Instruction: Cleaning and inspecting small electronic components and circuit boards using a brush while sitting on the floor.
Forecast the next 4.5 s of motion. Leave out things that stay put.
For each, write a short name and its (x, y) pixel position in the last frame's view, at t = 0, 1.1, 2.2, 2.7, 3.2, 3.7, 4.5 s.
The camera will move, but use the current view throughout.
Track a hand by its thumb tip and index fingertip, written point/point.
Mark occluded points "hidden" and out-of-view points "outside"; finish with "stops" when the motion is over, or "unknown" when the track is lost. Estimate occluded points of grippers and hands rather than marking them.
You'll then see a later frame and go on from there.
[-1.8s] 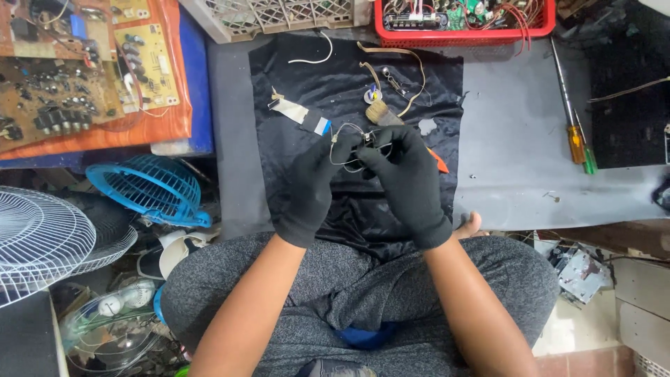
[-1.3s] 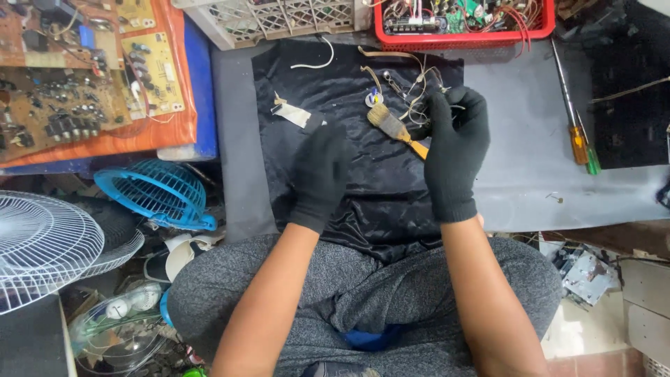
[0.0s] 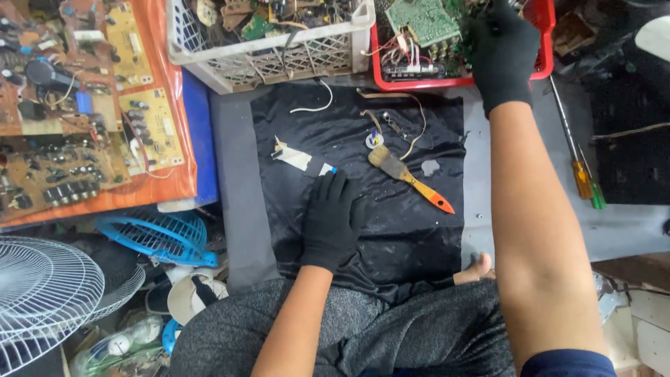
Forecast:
right hand: (480, 26)/(483, 12) (510, 64)/(509, 53) (511, 85)/(517, 60) (425, 143)/(425, 137) (420, 141)/(424, 123) (428, 138)/(431, 136) (454, 127)/(453, 119)

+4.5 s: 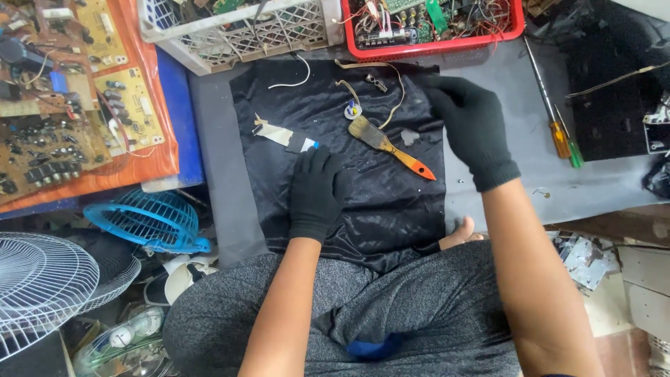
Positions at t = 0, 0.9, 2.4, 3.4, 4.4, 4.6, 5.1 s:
short thin black wire with white connector: hidden (379, 127) (328, 138) (341, 144) (347, 162) (352, 173) (359, 143)
left hand: (346, 171)/(340, 154) (368, 167)/(349, 139) (343, 142)/(347, 143) (333, 127)/(333, 138) (358, 171)/(357, 156) (330, 159)/(349, 168) (343, 174)/(324, 144)
right hand: (430, 89)/(430, 82) (393, 136)/(385, 121) (352, 161)/(350, 145) (364, 157)/(361, 145) (360, 165)/(349, 147) (363, 167)/(356, 154) (376, 149)/(365, 133)

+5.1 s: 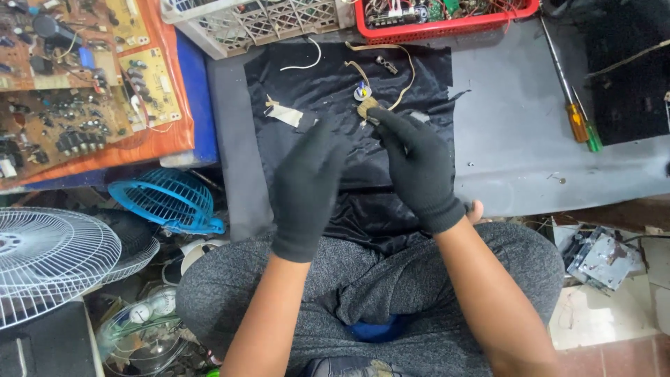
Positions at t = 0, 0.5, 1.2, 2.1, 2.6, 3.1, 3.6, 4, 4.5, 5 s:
short thin black wire with white connector: (367, 120) (362, 122) (355, 125) (364, 121) (388, 110) (441, 54) (452, 39) (459, 29) (467, 17) hidden
left hand: (350, 151)/(332, 120) (369, 139)/(363, 120) (351, 119)/(351, 113) (370, 112)/(368, 90) (345, 139)/(346, 136) (364, 162)/(354, 139) stops
right hand: (384, 127)/(373, 110) (370, 136)/(370, 106) (367, 143)/(362, 108) (369, 125)/(375, 115) (394, 118)/(388, 119) (442, 67)/(448, 66) (476, 16)/(475, 25) (512, 3)/(503, 7) (478, 8)/(503, 17) (454, 14)/(469, 21)

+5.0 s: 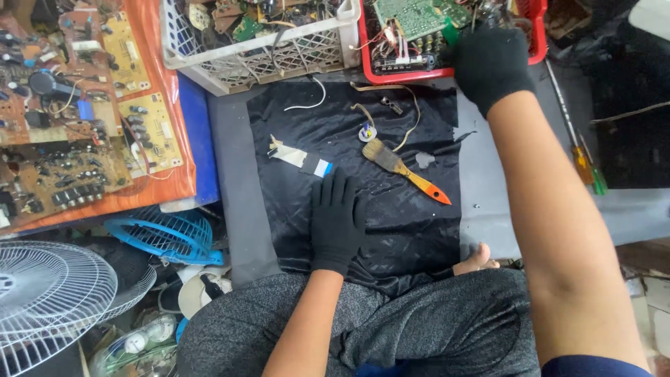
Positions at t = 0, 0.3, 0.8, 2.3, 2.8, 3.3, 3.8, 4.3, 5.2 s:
small round white circuit board with blue parts: (367, 133) (367, 133) (367, 133) (412, 102) (443, 90) (482, 61) (429, 105) (394, 172) (396, 164)
right hand: (456, 51)/(471, 57) (471, 49)/(487, 54) (373, 132)/(378, 124) (389, 100)/(405, 108) (409, 91)/(416, 100) (480, 63)/(478, 45) (426, 116)/(429, 81) (379, 180)/(388, 163) (386, 170)/(392, 188)

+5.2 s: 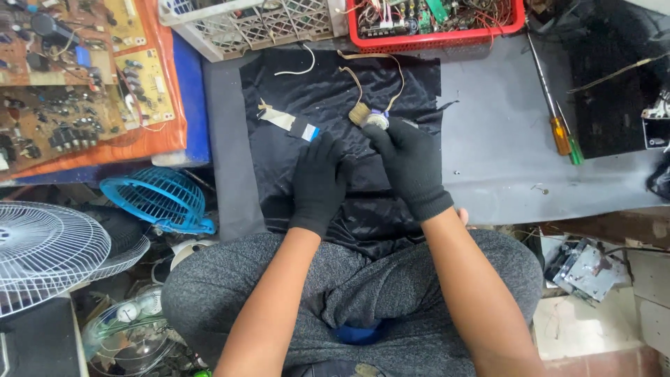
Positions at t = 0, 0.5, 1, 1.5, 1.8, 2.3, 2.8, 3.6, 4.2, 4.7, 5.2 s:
small round white circuit board with blue parts: (377, 121) (372, 136) (326, 128) (323, 142) (312, 137) (309, 132) (304, 133) (300, 128) (295, 133) (317, 138) (313, 135)
paintbrush with orange handle: (362, 116) (362, 116) (385, 134) (390, 121) (380, 127) (339, 164) (332, 166) (325, 169) (341, 159) (351, 178) (333, 189)
left hand: (351, 161)/(341, 140) (372, 132)/(375, 128) (324, 121)/(328, 122) (314, 141)/(321, 130) (318, 143)/(318, 127) (304, 137)/(305, 121) (304, 134)/(300, 120) (292, 130)/(289, 121) (308, 135)/(295, 120) (307, 140)/(308, 129) (306, 140)/(304, 131)
right hand: (367, 126)/(374, 146) (363, 144)/(376, 164) (387, 144)/(399, 134) (394, 133)/(411, 131) (409, 148)/(407, 121) (363, 168)/(364, 153) (359, 171)/(360, 157) (354, 177)/(344, 158) (370, 163)/(377, 145) (352, 167)/(350, 159) (333, 190)/(333, 179)

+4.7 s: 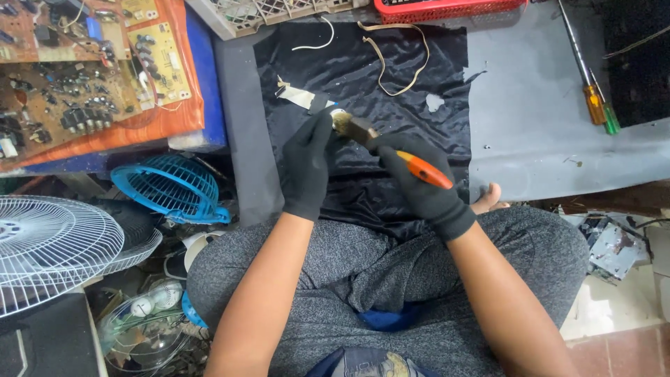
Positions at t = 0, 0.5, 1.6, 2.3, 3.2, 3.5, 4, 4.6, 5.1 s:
small round white circuit board with blue parts: (338, 118) (334, 115) (330, 125) hidden (330, 126) (329, 129) (331, 124) (325, 119) (337, 124)
paintbrush with orange handle: (387, 150) (367, 164) (396, 157) (397, 151) (369, 172) (403, 159) (400, 138) (395, 145) (410, 136)
left hand: (329, 120)/(328, 110) (327, 121)/(324, 112) (333, 139)/(335, 115) (334, 135)/(330, 123) (318, 107)/(335, 117) (337, 145)/(321, 100) (323, 120)/(332, 98) (318, 118)/(327, 95) (342, 125)/(344, 104)
right hand: (378, 146)/(375, 138) (357, 171)/(357, 160) (397, 142)/(382, 149) (396, 137)/(383, 143) (360, 175)/(357, 165) (407, 151)/(387, 149) (408, 130)/(392, 133) (398, 135)/(387, 144) (422, 119)/(404, 131)

